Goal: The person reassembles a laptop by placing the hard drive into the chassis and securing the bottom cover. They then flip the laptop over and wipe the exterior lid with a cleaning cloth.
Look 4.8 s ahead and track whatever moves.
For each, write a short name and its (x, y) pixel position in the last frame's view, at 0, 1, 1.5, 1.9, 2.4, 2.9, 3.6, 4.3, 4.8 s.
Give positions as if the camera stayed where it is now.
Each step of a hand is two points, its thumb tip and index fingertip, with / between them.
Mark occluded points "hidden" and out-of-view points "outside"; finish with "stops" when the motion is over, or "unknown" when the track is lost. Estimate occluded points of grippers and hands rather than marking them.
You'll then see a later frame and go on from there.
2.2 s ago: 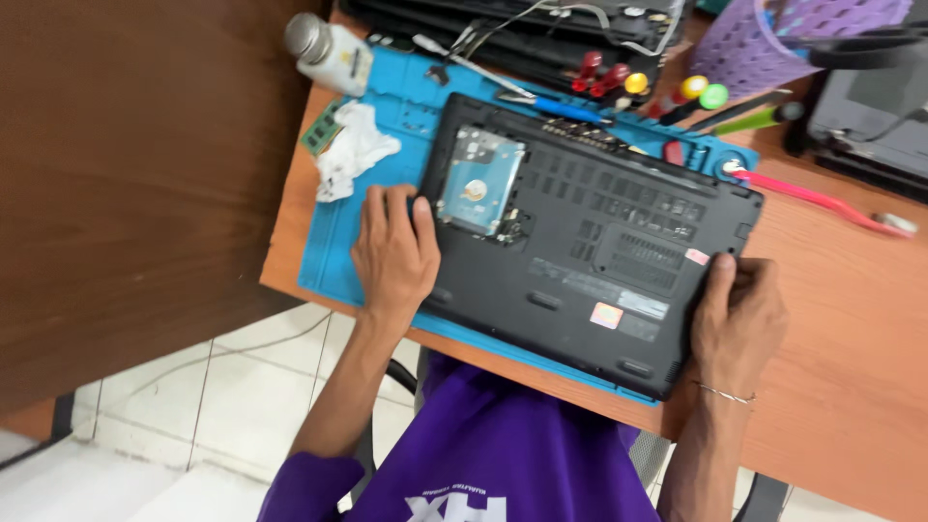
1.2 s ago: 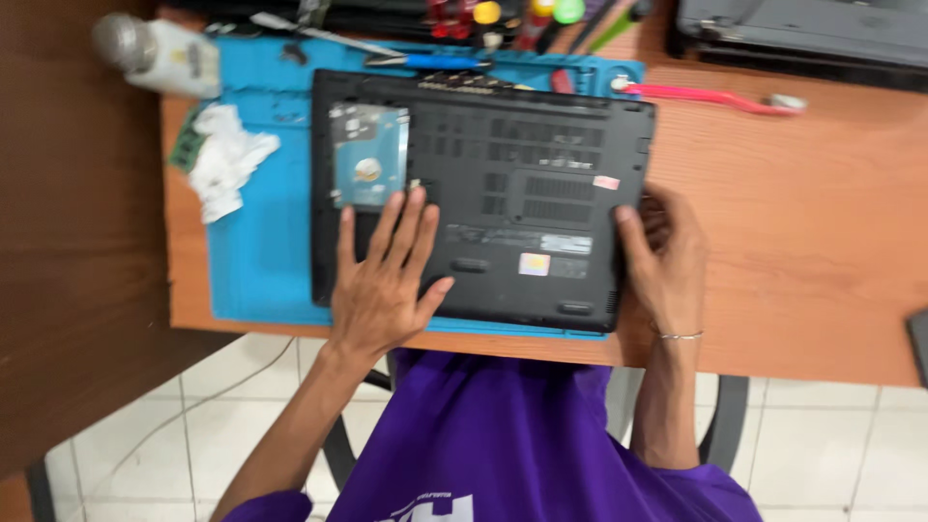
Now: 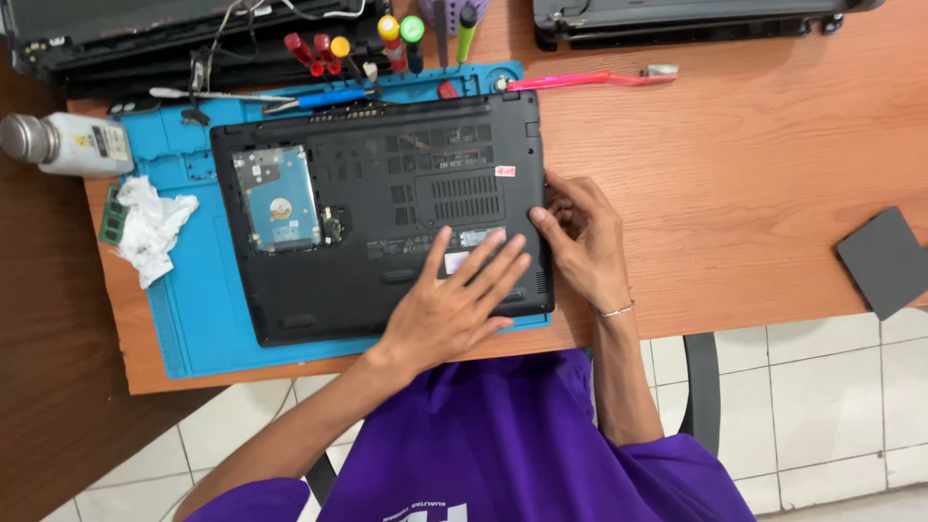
left hand: (508, 325)/(524, 257) (552, 298)/(542, 229) (530, 206)/(516, 137) (463, 201)/(445, 138) (348, 199)/(309, 146) (319, 255)/(328, 228) (330, 263)/(328, 243) (339, 246)/(325, 221) (326, 243)/(327, 232)
right hand: (532, 211)/(543, 172) (579, 207)/(570, 180) (556, 205)/(547, 177) (519, 221)/(545, 167) (515, 218)/(544, 167) (513, 219)/(544, 167) (389, 258)/(368, 222) (367, 252)/(341, 226) (375, 253)/(348, 234)

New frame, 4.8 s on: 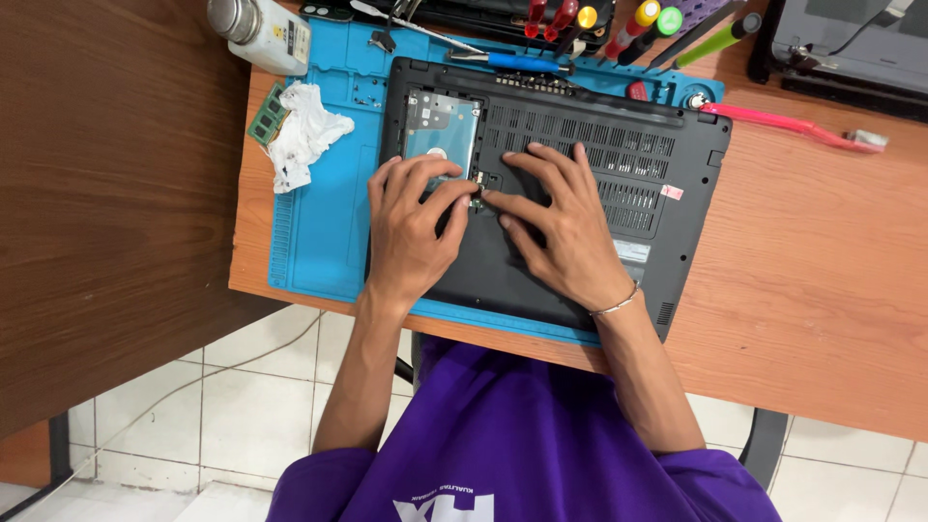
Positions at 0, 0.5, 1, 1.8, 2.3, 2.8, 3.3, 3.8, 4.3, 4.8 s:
left hand: (462, 199)/(469, 189) (452, 222)/(468, 197) (448, 223)/(471, 196) (445, 219)/(434, 208) (450, 237)/(432, 220) (462, 237)/(466, 199) (468, 253)/(467, 208) (453, 246)/(440, 186) (454, 181)/(422, 119) (423, 164)/(410, 119)
right hand: (507, 226)/(490, 199) (512, 245)/(481, 212) (512, 242)/(479, 206) (516, 243)/(485, 218) (515, 243)/(484, 217) (511, 225)/(486, 181) (509, 226)/(474, 177) (502, 243)/(503, 176) (565, 226)/(598, 159) (564, 222)/(599, 150)

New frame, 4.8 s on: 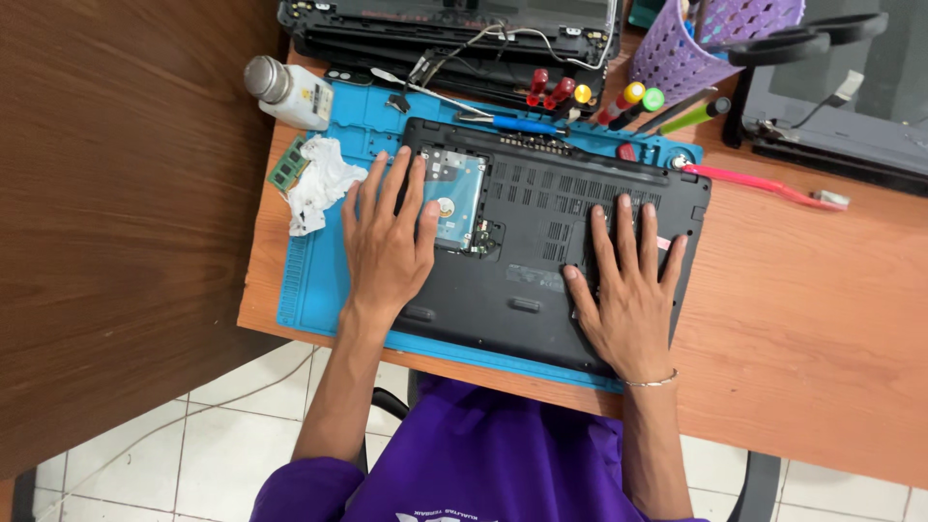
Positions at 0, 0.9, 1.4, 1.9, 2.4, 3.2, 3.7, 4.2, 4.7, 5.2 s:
left hand: (432, 204)/(421, 162) (395, 176)/(418, 157) (417, 165)/(427, 154) (427, 175)/(423, 154) (434, 194)/(420, 166) (432, 199)/(430, 150) (435, 255)/(431, 198) (453, 262)/(446, 205) (498, 257)/(503, 214) (693, 312)/(694, 304)
right hand: (563, 263)/(596, 199) (565, 255)/(596, 191) (474, 241)/(477, 177) (475, 240)/(478, 177) (474, 240)/(476, 176) (470, 229)/(476, 163) (467, 242)/(472, 181) (548, 272)/(574, 211) (630, 289)/(672, 236) (788, 361)/(808, 342)

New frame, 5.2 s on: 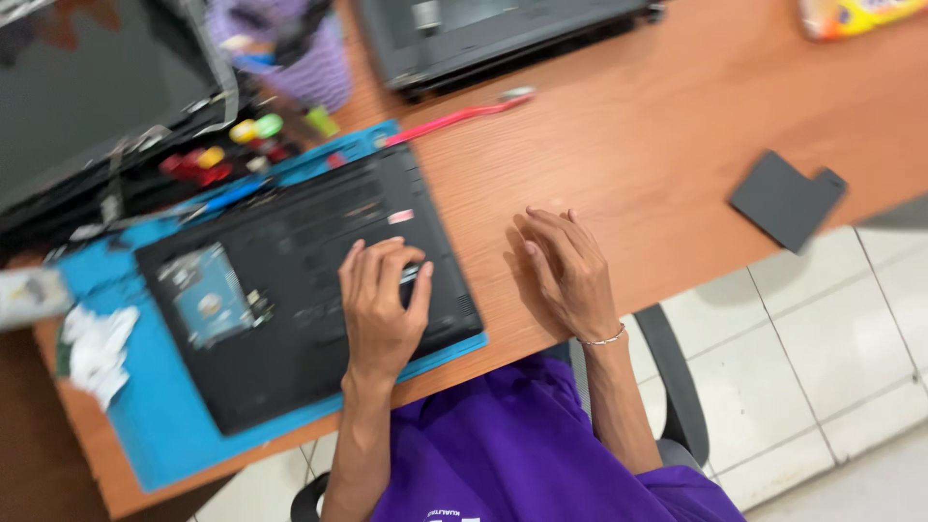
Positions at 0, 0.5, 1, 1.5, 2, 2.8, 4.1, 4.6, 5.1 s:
black plastic hard drive bay cover: (783, 200) (774, 215) (764, 230) (674, 215) (438, 241) (234, 302) (238, 310) (238, 311) (234, 299)
left hand: (425, 267)/(417, 262) (657, 251)/(665, 220) (757, 237)/(763, 202) (656, 220)/(661, 180) (398, 281)/(378, 246) (159, 336)/(131, 309) (165, 337)/(137, 317) (160, 336)/(134, 317) (153, 325)/(126, 305)
right hand: (531, 243)/(529, 219) (771, 255)/(798, 238) (807, 273)/(850, 249) (739, 245)/(767, 205) (490, 247)/(483, 196) (256, 289)/(222, 240) (257, 300)/(222, 253) (260, 301)/(227, 253) (253, 289)/(204, 236)

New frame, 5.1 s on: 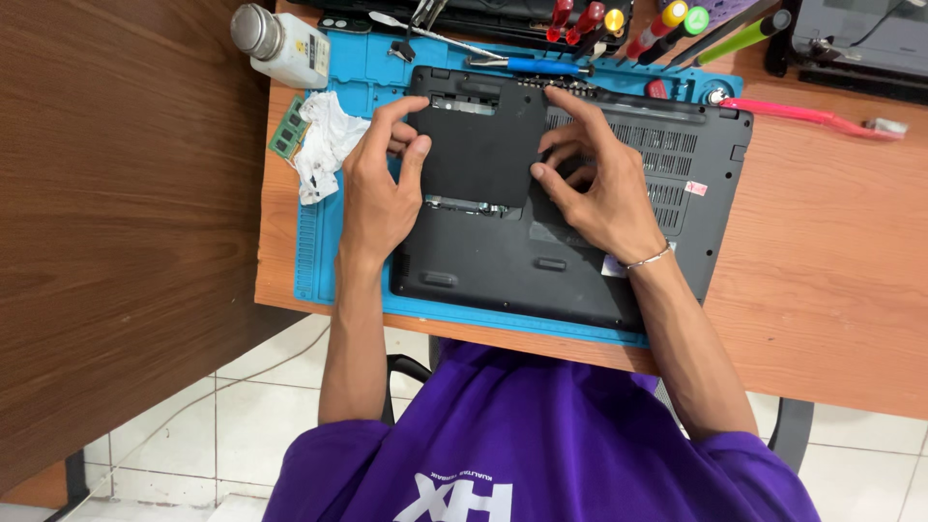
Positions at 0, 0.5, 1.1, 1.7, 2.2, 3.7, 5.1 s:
black plastic hard drive bay cover: (480, 155) (472, 177) (508, 178) (487, 148) (478, 145) (482, 130) (466, 157)
left hand: (425, 139)/(421, 102) (420, 161)/(419, 126) (444, 181)/(445, 182) (438, 139)/(422, 80) (437, 132)/(428, 85) (425, 148)/(415, 125) (444, 171)/(416, 135)
right hand: (538, 173)/(551, 90) (529, 199)/(538, 118) (558, 169)/(561, 134) (530, 123)/(524, 95) (518, 130)/(513, 91) (550, 110)/(546, 100) (519, 219)/(520, 166)

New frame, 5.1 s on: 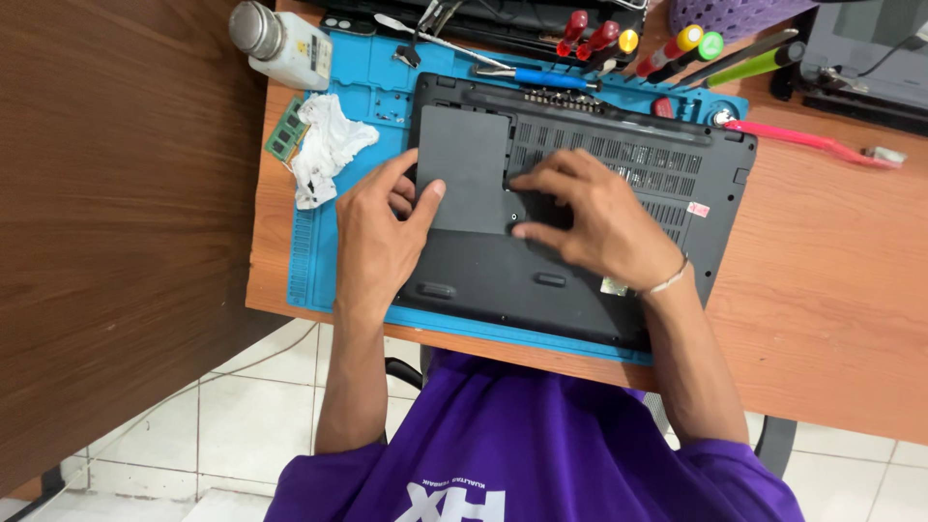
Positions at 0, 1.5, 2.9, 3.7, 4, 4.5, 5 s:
left hand: (441, 184)/(413, 145) (462, 195)/(453, 136) (449, 245)/(453, 146) (446, 240)/(437, 158) (447, 240)/(438, 158) (446, 232)/(448, 173) (448, 236)/(445, 179)
right hand: (516, 236)/(519, 182) (504, 244)/(506, 191) (505, 248)/(503, 172) stops

